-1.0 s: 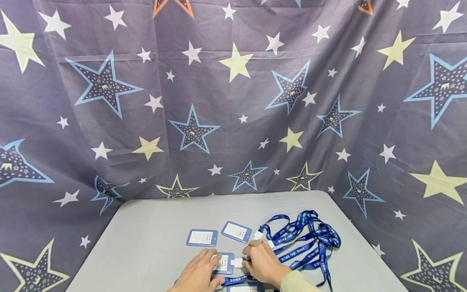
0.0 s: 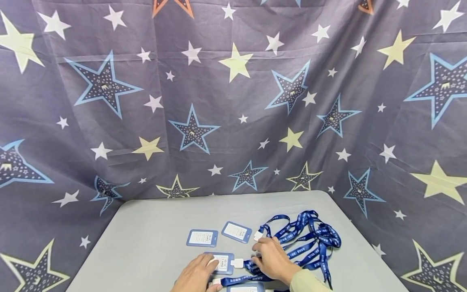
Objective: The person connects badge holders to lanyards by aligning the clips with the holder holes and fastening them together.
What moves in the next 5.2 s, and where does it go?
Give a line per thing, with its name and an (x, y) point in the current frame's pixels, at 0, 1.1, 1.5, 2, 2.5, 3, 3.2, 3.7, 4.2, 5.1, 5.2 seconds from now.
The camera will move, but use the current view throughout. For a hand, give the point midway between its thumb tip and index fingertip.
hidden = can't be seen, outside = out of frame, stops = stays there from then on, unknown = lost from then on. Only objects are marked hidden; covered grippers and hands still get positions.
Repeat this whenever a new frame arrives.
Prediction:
left hand: (214, 272) (210, 275) (209, 276) (205, 275) (206, 279) (206, 280) (206, 279) (206, 280) (205, 280) (204, 271) (203, 270)
right hand: (246, 253) (261, 246) (262, 244) (263, 244) (263, 244) (266, 246) (267, 245) (265, 246) (263, 245) (259, 249) (258, 249)

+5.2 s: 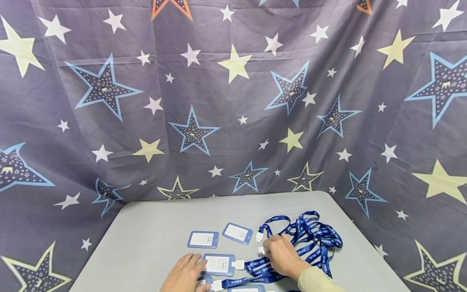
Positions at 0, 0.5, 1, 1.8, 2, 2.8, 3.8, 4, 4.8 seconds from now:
left hand: (204, 272) (202, 265) (201, 258) (197, 244) (197, 244) (196, 239) stops

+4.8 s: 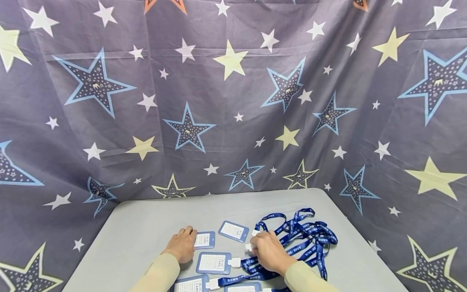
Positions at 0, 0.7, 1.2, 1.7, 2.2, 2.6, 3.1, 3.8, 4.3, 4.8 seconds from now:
blue lanyard with white clip: (290, 237) (287, 238) (286, 238) (286, 239) (284, 238) (283, 238) (281, 238) (278, 239) stops
right hand: (247, 249) (241, 248) (239, 249) (236, 249) (233, 249) (231, 249) (228, 247) (224, 245) (222, 243) (220, 243)

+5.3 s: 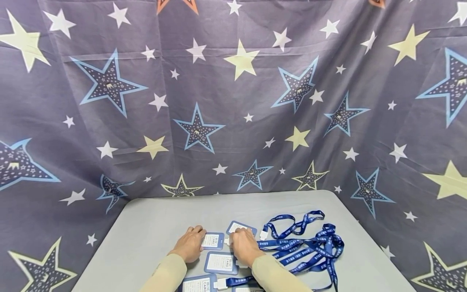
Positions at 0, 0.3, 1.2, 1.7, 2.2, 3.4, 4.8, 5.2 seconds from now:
blue lanyard with white clip: (282, 243) (283, 242) (281, 242) (281, 242) (281, 242) (281, 243) (286, 244) (254, 245)
right hand: (226, 244) (226, 244) (226, 243) (225, 241) (223, 241) (230, 244) (243, 238) (247, 238)

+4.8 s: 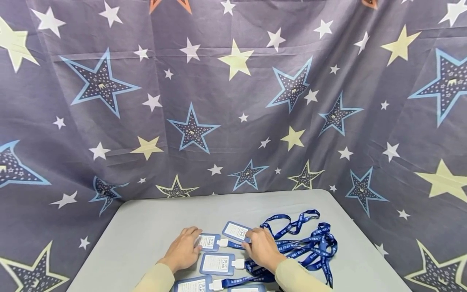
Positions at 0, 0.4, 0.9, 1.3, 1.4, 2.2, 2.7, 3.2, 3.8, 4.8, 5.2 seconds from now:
blue lanyard with white clip: (281, 244) (251, 245) stops
left hand: (196, 237) (200, 239) (204, 242) (206, 246) (206, 247) (208, 252) (208, 254) (209, 254) (209, 254) (215, 250) (219, 244)
right hand: (238, 239) (242, 239) (248, 237) (255, 234) (255, 233) (254, 233) (253, 233) (256, 233) (257, 237) stops

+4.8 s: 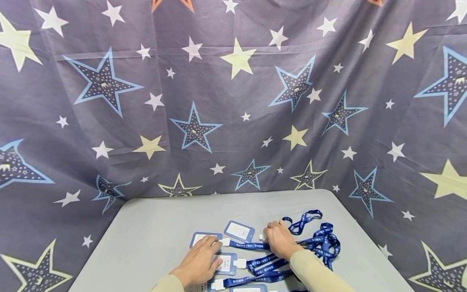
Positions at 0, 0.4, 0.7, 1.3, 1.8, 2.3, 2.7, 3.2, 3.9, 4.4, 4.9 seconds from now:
left hand: (217, 249) (221, 244) (223, 240) (229, 233) (230, 229) (234, 229) (234, 230) stops

